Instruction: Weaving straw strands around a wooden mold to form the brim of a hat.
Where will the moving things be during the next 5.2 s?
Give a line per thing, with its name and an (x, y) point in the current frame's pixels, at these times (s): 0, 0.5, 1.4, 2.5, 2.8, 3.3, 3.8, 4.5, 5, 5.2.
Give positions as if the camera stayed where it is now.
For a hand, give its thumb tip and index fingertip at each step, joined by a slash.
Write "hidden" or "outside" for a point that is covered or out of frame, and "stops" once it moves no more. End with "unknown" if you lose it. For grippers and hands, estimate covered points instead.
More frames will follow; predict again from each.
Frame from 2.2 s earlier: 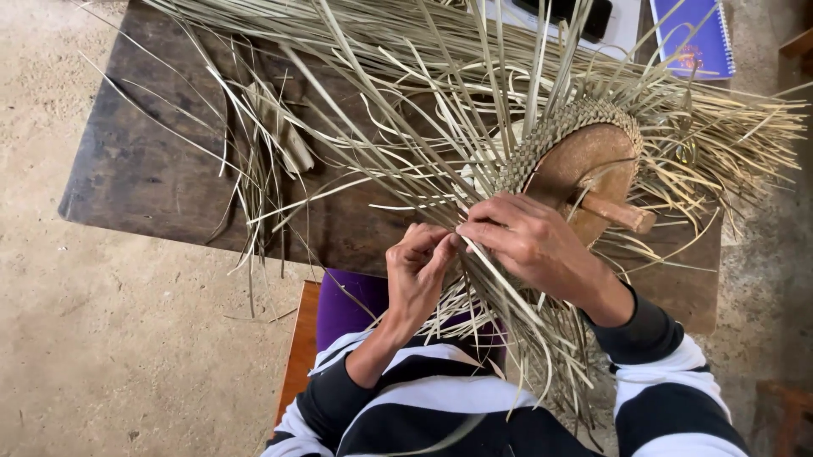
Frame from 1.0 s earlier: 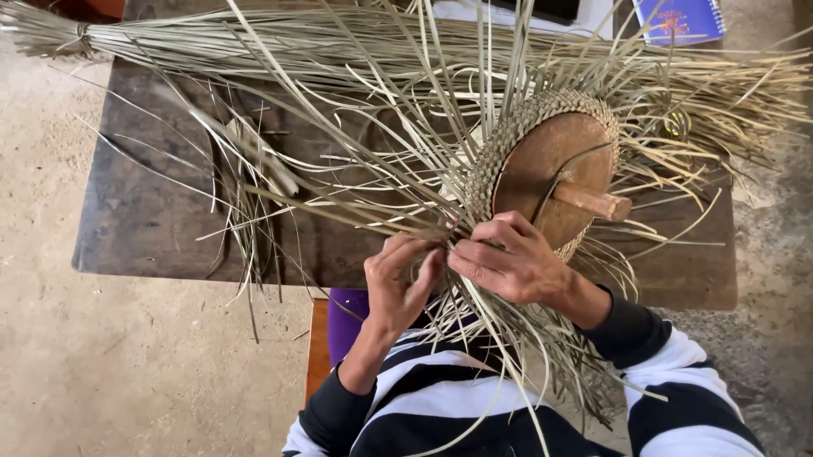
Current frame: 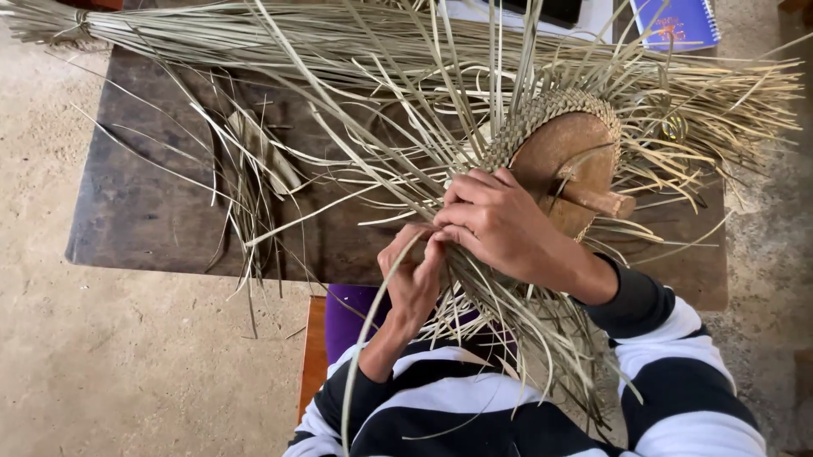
partly woven straw hat on a wooden mold: (544, 165) (536, 168) (545, 160) (559, 162) (549, 168) (551, 168) (557, 156) (593, 150) (565, 156) (566, 157)
left hand: (437, 236)/(445, 244) (441, 229)/(448, 235) (444, 220)/(443, 228) (450, 231)/(446, 246) (440, 227)/(437, 245) (450, 222)/(454, 235) (448, 226)/(454, 239) (454, 220)/(453, 238) (456, 226)/(460, 231) (451, 225)/(457, 229)
right hand: (434, 235)/(445, 224) (458, 247)/(457, 248) (424, 206)/(427, 202) (410, 198)/(429, 200) (472, 255)/(466, 272) (458, 246)/(472, 240) (475, 207)/(475, 211) (488, 193)/(466, 188) (451, 219)/(455, 220) (456, 209)/(457, 216)

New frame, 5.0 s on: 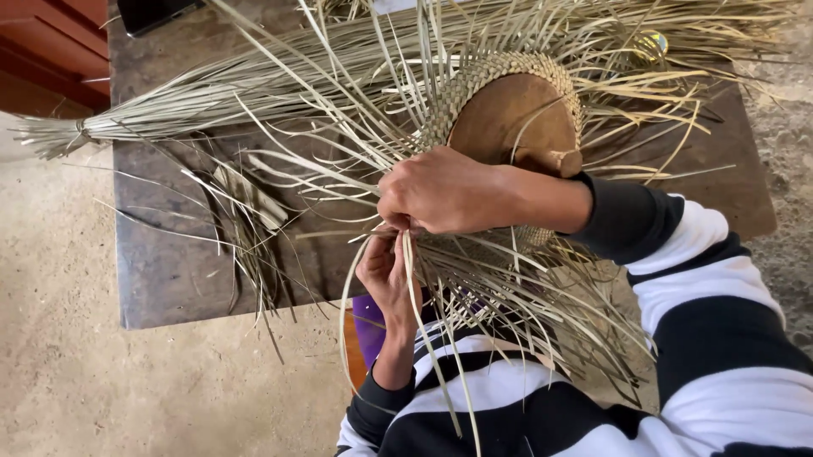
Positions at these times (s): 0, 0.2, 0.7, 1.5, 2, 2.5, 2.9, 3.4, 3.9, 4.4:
partly woven straw hat on a wooden mold: (503, 129) (503, 130) (504, 132) (498, 135) (492, 138) (488, 158) (486, 159) (491, 151) stops
left hand: (412, 229)/(419, 231) (408, 229)/(418, 230) (407, 231)/(419, 237) (412, 232)/(420, 235) (407, 234)/(408, 254) (405, 219)/(414, 239) (403, 212)/(411, 228) (404, 211)/(413, 219) stops
right hand: (409, 221)/(412, 222) (409, 211)/(410, 219) (396, 215)/(402, 222) (378, 214)/(382, 218) (418, 228)/(418, 238) (510, 185)/(524, 159) (488, 172)/(497, 161) (420, 216)/(428, 206) (426, 214)/(417, 204) (435, 206)/(435, 204)

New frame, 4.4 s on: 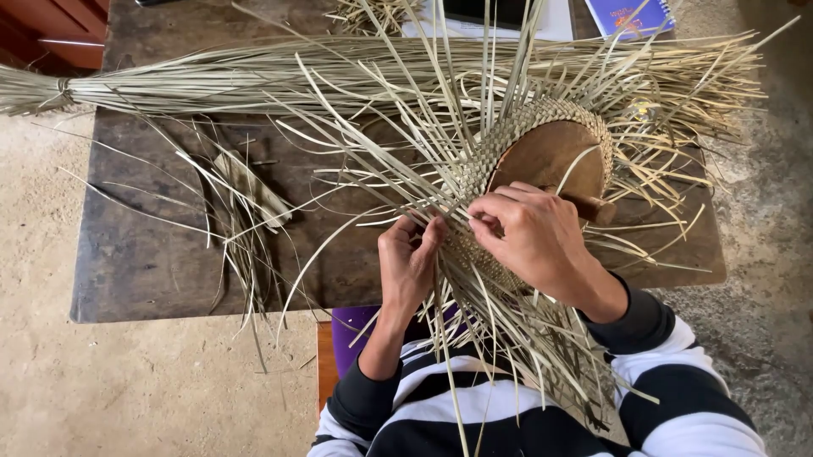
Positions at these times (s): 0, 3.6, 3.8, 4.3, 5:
partly woven straw hat on a wooden mold: (531, 173) (546, 176) (556, 176) (557, 173) (565, 170)
left hand: (439, 220)/(442, 228) (407, 218)/(397, 228) (433, 215)/(428, 220) (438, 210)/(436, 223) (446, 213)/(436, 220)
right hand: (476, 219)/(476, 217) (642, 189)/(595, 205) (635, 188)/(597, 203) (631, 194)/(592, 200) (633, 197)/(593, 201)

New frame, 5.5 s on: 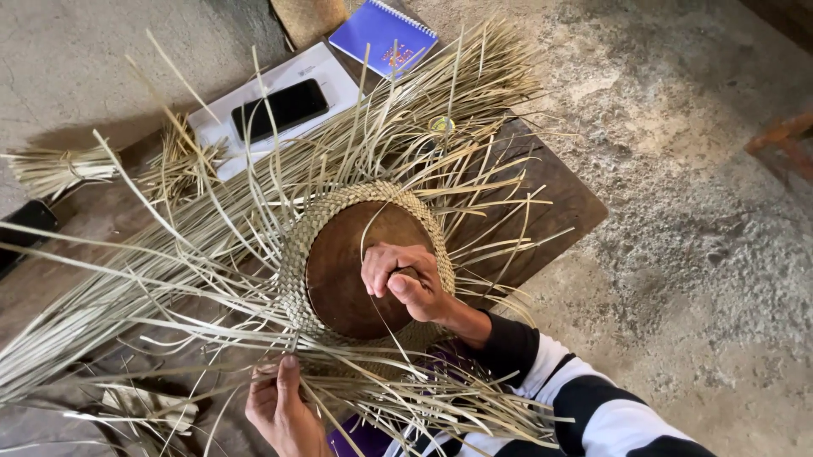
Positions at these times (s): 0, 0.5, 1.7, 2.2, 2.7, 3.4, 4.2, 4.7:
partly woven straw hat on a wooden mold: (356, 267) (340, 277) (310, 298) (300, 303) (302, 302) (298, 322) (331, 291) (340, 285)
left hand: (287, 358)/(289, 368) (284, 366)/(291, 375) (274, 374)/(284, 373) (274, 380)/(285, 376) (266, 386)/(283, 387) (273, 383)/(290, 385) (273, 384)/(281, 376) (280, 370)/(288, 378)
right hand: (390, 283)/(377, 292) (308, 365)/(308, 367) (283, 353)/(290, 347) (294, 355)/(286, 344) (344, 345)/(290, 342) (286, 390)/(267, 380) (233, 358)/(244, 356) (276, 374)/(287, 375)

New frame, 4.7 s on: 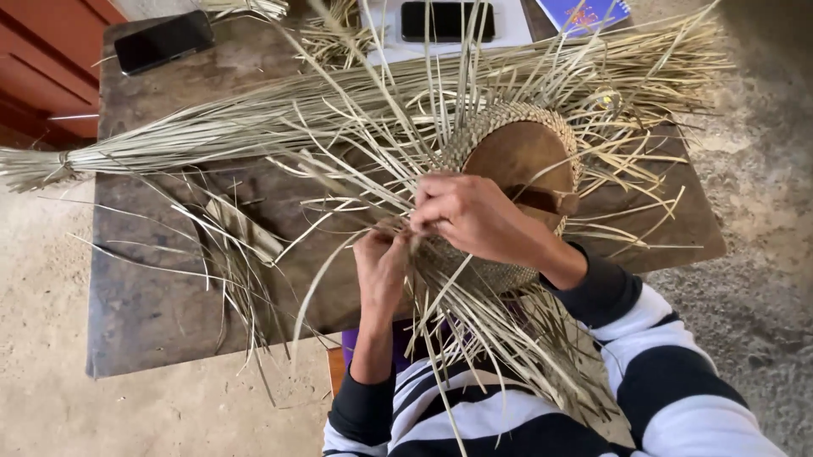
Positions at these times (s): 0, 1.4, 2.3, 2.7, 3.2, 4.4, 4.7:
left hand: (410, 233)/(415, 242) (422, 216)/(429, 233) (426, 217)/(434, 223) (428, 222)/(434, 229) (436, 213)/(437, 221) (430, 216)/(434, 224) (431, 216)/(432, 230)
right hand: (416, 230)/(427, 234) (415, 207)/(426, 217) (417, 208)/(432, 207) (396, 187)/(411, 189) (434, 255)/(441, 254) (450, 196)/(450, 195) (431, 198)/(434, 190)

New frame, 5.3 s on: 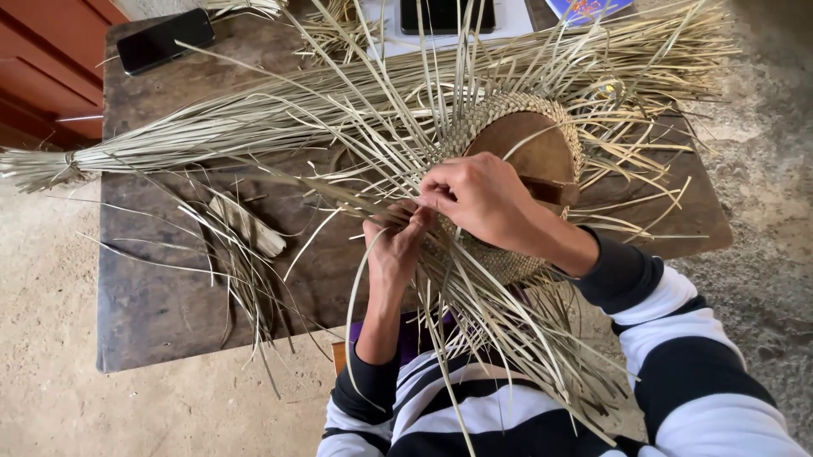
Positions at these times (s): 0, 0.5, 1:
right hand: (417, 197)/(430, 197) (440, 172)/(441, 162) (417, 190)/(433, 195)

